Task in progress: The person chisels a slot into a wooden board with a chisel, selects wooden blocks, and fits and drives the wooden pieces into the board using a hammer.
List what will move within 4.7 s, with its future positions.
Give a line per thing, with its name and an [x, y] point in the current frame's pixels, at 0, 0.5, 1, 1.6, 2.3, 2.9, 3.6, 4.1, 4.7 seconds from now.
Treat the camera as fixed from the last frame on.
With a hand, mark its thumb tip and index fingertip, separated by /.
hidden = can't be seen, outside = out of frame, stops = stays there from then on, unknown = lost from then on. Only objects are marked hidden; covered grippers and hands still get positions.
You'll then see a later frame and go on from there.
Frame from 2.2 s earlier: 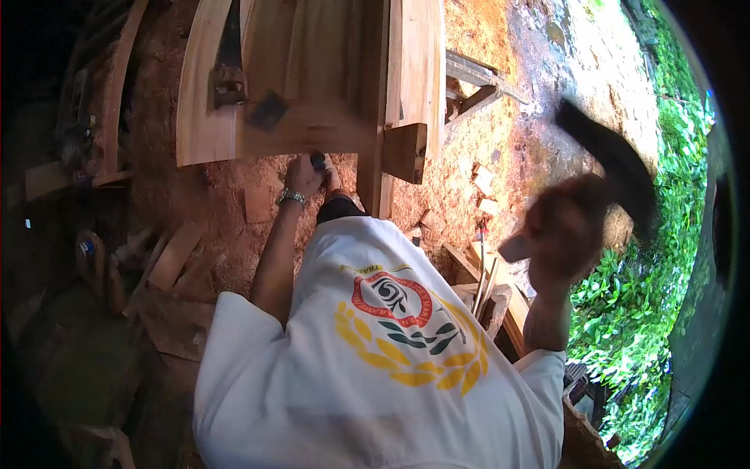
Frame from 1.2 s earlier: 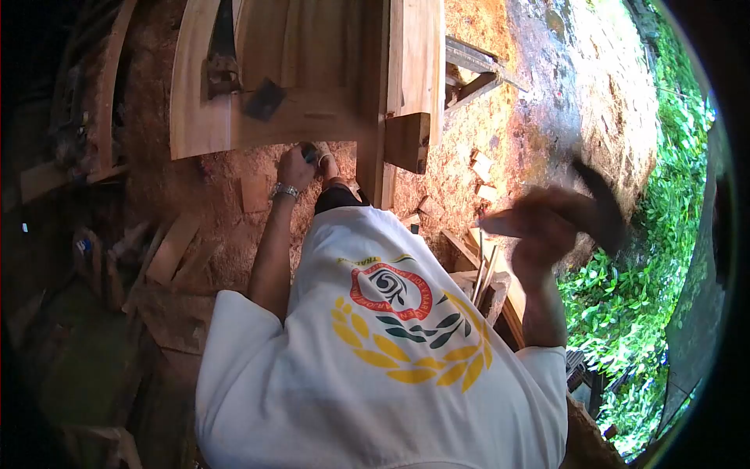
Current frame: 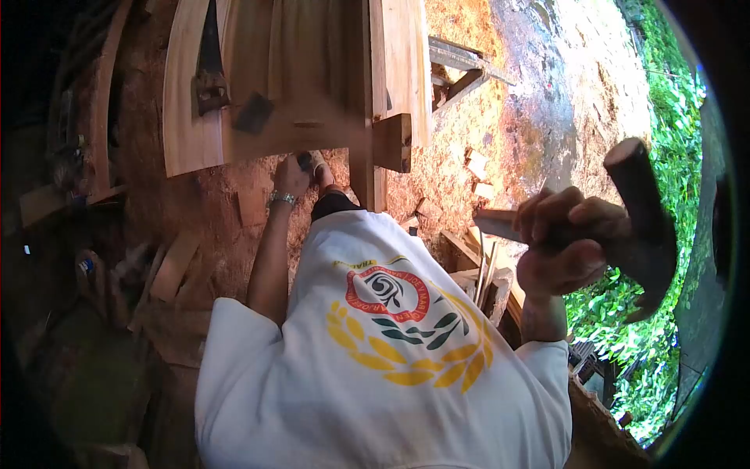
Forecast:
claw hammer: [621, 234] [449, 185] [457, 174] [454, 261] [422, 318] [349, 389] [354, 421] stops
thick wooden block: hidden hidden hidden hidden [350, 344] [350, 344] [350, 346] [344, 367] [359, 395]
dark-handled chisel: [305, 161] [302, 163] [300, 168] [294, 112] [290, 68] [307, 85] stops
left hand: [311, 166]/[303, 159] [308, 169]/[303, 161] [308, 176]/[304, 169] [300, 124]/[303, 113] [332, 64]/[340, 49] [434, 124]/[412, 144] [411, 78]/[406, 105] [390, 198]/[387, 170] [367, 374]/[378, 370]
right hand: [517, 210]/[514, 191] [452, 204]/[452, 194] [450, 197]/[455, 181] [413, 265]/[416, 269] [334, 292]/[332, 299] [307, 329]/[302, 331] [342, 330]/[336, 327] [334, 365]/[332, 358] [338, 381]/[334, 378]

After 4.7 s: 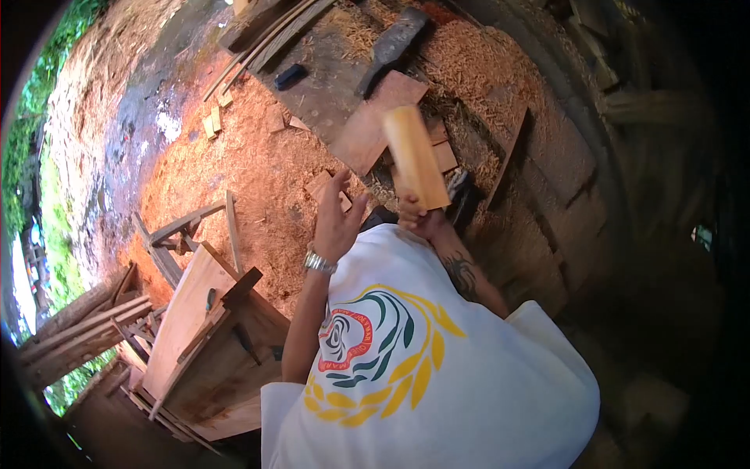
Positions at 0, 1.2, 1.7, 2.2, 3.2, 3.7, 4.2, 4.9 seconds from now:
claw hammer: [457, 190] [457, 190] [457, 190] [436, 206] [141, 139] [83, 133] [86, 192] [87, 262]
thick wooden block: [416, 158] [281, 267] [334, 224] [286, 218] [150, 192] [110, 229] [96, 244] [96, 275]
flat wooden block: [443, 157] [417, 170] [393, 168] [315, 183] [146, 170] [109, 226] [104, 261] [109, 286]
left hand: [355, 194]/[347, 175] [266, 247]/[283, 238] [332, 187]/[350, 183] [301, 182]/[309, 188] [145, 179]/[148, 173] [115, 237]/[113, 228] [99, 252]/[105, 254] [106, 283]/[112, 284]
right hand: [424, 188]/[418, 201] [426, 160]/[438, 157] [416, 197]/[418, 179] [461, 217]/[464, 221] [249, 66]/[259, 67] [102, 121]/[106, 115] [104, 174]/[104, 166] [103, 257]/[102, 252]

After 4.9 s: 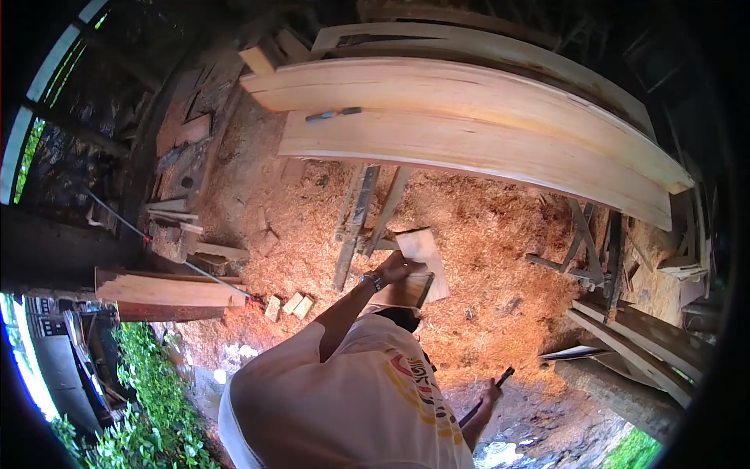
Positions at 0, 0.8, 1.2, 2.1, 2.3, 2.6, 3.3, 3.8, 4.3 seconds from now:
claw hammer: [492, 392] [562, 310] [591, 259] [671, 73] [667, 62] [654, 47] stops
thick wooden block: [404, 290] [569, 92] [581, 91] [592, 96] [589, 98] [592, 99] [588, 103] [592, 100] [578, 113]
flat wooden block: [423, 260] [587, 72] [596, 74] [600, 77] [597, 76] [599, 76] [596, 78] [601, 77] [589, 87]
left hand: [422, 269]/[422, 261] [582, 72]/[574, 75] [592, 74]/[584, 74] [593, 77]/[587, 75] [589, 78]/[586, 76] [588, 76]/[587, 74] [591, 84]/[584, 81] [594, 82]/[594, 84] [579, 93]/[577, 89]
right hand: [493, 376]/[490, 385] [518, 325]/[515, 333] [561, 281]/[559, 291] [642, 102]/[643, 109] [640, 82]/[638, 84] [639, 61]/[636, 57] [632, 70]/[632, 73] stops

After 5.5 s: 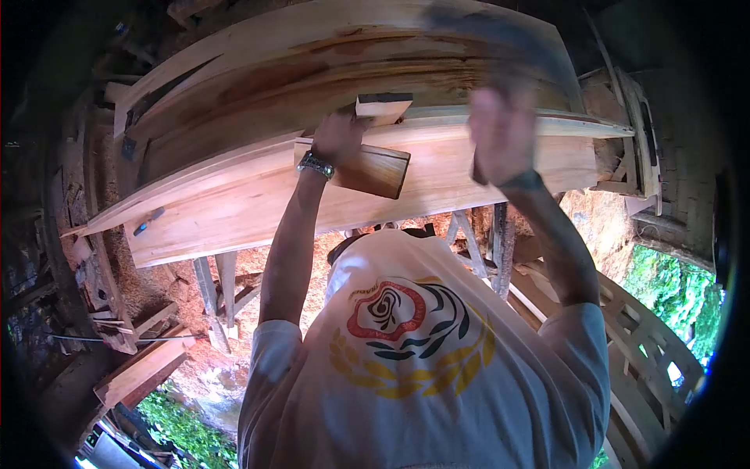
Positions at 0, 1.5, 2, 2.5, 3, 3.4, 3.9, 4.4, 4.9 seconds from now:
claw hammer: [502, 59] [474, 81] [460, 75] [435, 117] [434, 112] [453, 116] [480, 90] [428, 120] [409, 145]
thick wooden block: [361, 168] [241, 144] [245, 148] [244, 145] [247, 146] [249, 151] [247, 149] [248, 151] [263, 155]
left hand: [368, 119]/[369, 113] [242, 108]/[239, 108] [243, 111]/[240, 117] [242, 109]/[241, 114] [243, 111]/[242, 117] [241, 114]/[240, 118] [239, 113]/[238, 116] [239, 114]/[239, 113] [273, 121]/[262, 126]
right hand: [460, 96]/[467, 87] [461, 97]/[463, 114] [436, 93]/[447, 110] [419, 135]/[440, 129] [417, 137]/[438, 117] [439, 137]/[447, 134] [461, 107]/[453, 111] [409, 130]/[417, 115] [413, 157]/[429, 142]

